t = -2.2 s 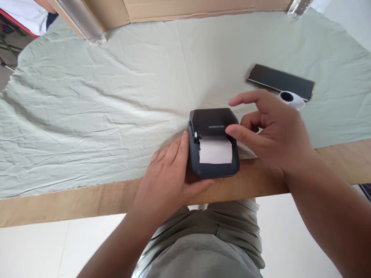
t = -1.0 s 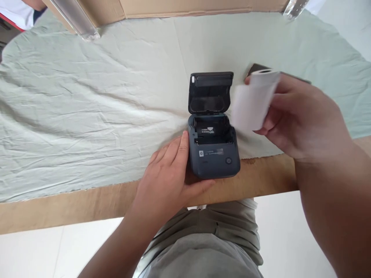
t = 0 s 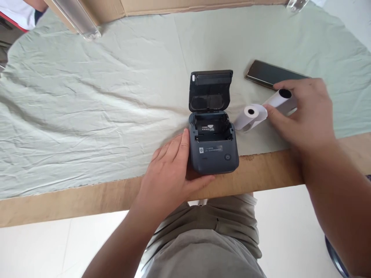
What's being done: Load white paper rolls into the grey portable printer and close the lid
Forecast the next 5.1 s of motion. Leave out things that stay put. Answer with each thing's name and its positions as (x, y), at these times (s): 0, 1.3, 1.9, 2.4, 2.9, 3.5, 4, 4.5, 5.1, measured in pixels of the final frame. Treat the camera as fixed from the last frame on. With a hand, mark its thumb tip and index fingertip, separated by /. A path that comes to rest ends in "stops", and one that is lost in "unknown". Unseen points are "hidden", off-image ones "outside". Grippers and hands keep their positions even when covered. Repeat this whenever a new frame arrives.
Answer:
white paper roll with wide core: (279, 101) (208, 124) (216, 136) (219, 148) stops
left hand: (211, 171)/(188, 129) (210, 170)/(187, 127) (207, 171)/(209, 144) (209, 171)/(209, 144) (207, 172)/(201, 132) (209, 171)/(189, 128) (186, 131)/(176, 134) (154, 104)/(129, 105) (164, 120)/(140, 117)
right hand: (256, 106)/(270, 84) (216, 120)/(217, 124) (231, 120)/(226, 98) (239, 135)/(231, 120) (228, 149)/(220, 135) (224, 156)/(222, 115) (226, 154)/(222, 116) (226, 158)/(225, 113) (228, 155)/(224, 117)

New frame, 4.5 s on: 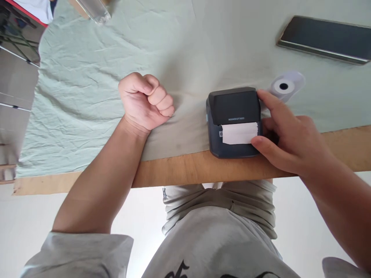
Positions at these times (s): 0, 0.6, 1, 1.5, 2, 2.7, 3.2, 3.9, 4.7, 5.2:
grey portable printer: (234, 124) (233, 123) (232, 122) (232, 121) (231, 117) (235, 117) (230, 119) (233, 120) (232, 123) (232, 123)
white paper roll with wide core: (239, 133) (239, 133) (239, 133) (239, 133) (239, 133) (239, 133) (239, 133) (239, 133) (321, 97) outside
left hand: (171, 85)/(145, 89) (181, 103)/(156, 102) (198, 106)/(172, 114) (226, 163)/(208, 106) (225, 158)/(210, 103) (227, 160)/(215, 114) (223, 160)/(210, 107) (222, 161)/(207, 108) stops
right hand: (247, 141)/(249, 90) (248, 138)/(246, 95) (248, 136)/(245, 95) (244, 135)/(247, 94) (245, 135)/(247, 85) (245, 149)/(255, 83) (240, 146)/(248, 88) (255, 106)/(250, 84) unknown

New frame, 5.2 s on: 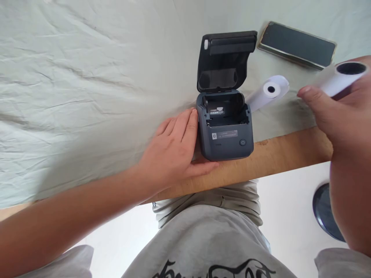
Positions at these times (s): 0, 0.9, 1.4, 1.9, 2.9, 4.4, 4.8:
white paper roll with narrow core: (265, 95) (265, 97) (266, 96) (273, 96) (261, 88) (224, 118) (225, 117)
white paper roll with wide core: (335, 80) (316, 89) stops
left hand: (219, 166)/(196, 111) (217, 166)/(197, 111) (217, 166)/(198, 112) (217, 165)/(198, 111) (217, 165)/(200, 110) (220, 152)/(201, 111) (221, 153)/(200, 110)
right hand: (281, 97)/(311, 91) (247, 109)/(259, 79) (252, 108)/(259, 85) (257, 106)/(260, 75) (249, 101)/(254, 90) (236, 164)/(233, 151) (229, 116)/(240, 79)

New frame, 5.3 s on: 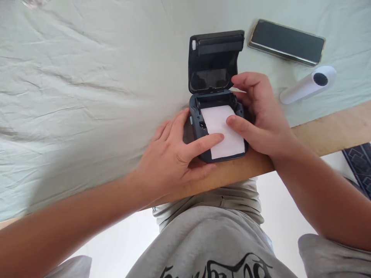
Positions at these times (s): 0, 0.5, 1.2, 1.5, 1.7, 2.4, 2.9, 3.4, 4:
white paper roll with narrow core: (219, 118) (219, 118) (228, 138) stops
left hand: (209, 164)/(221, 135) (209, 163)/(217, 137) (215, 166)/(209, 115) (215, 165)/(209, 117) (217, 165)/(198, 108) (216, 166)/(195, 116) (213, 163)/(199, 121) (213, 166)/(195, 109) (213, 164)/(193, 112)
right hand: (222, 119)/(227, 85) (231, 115)/(237, 71) (227, 111)/(222, 92) (223, 116)/(225, 103) (230, 113)/(227, 92) (241, 105)/(225, 91) (248, 102)/(224, 91) (245, 101)/(222, 91) (229, 114)/(222, 84)

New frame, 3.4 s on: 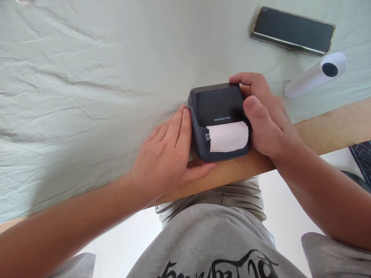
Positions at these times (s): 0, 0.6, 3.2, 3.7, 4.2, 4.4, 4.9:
white paper roll with wide core: (314, 77) (314, 77) (313, 78) (314, 77) (311, 78) (311, 78) (328, 74)
left hand: (214, 165)/(194, 107) (213, 163)/(192, 109) (211, 160)/(190, 107) (211, 158)/(191, 107) (213, 161)/(196, 105) stops
right hand: (247, 96)/(222, 86) (230, 111)/(223, 79) (288, 93)/(333, 46) (287, 90)/(312, 63) (289, 90)/(310, 68) (291, 91)/(311, 67) (288, 93)/(320, 77)

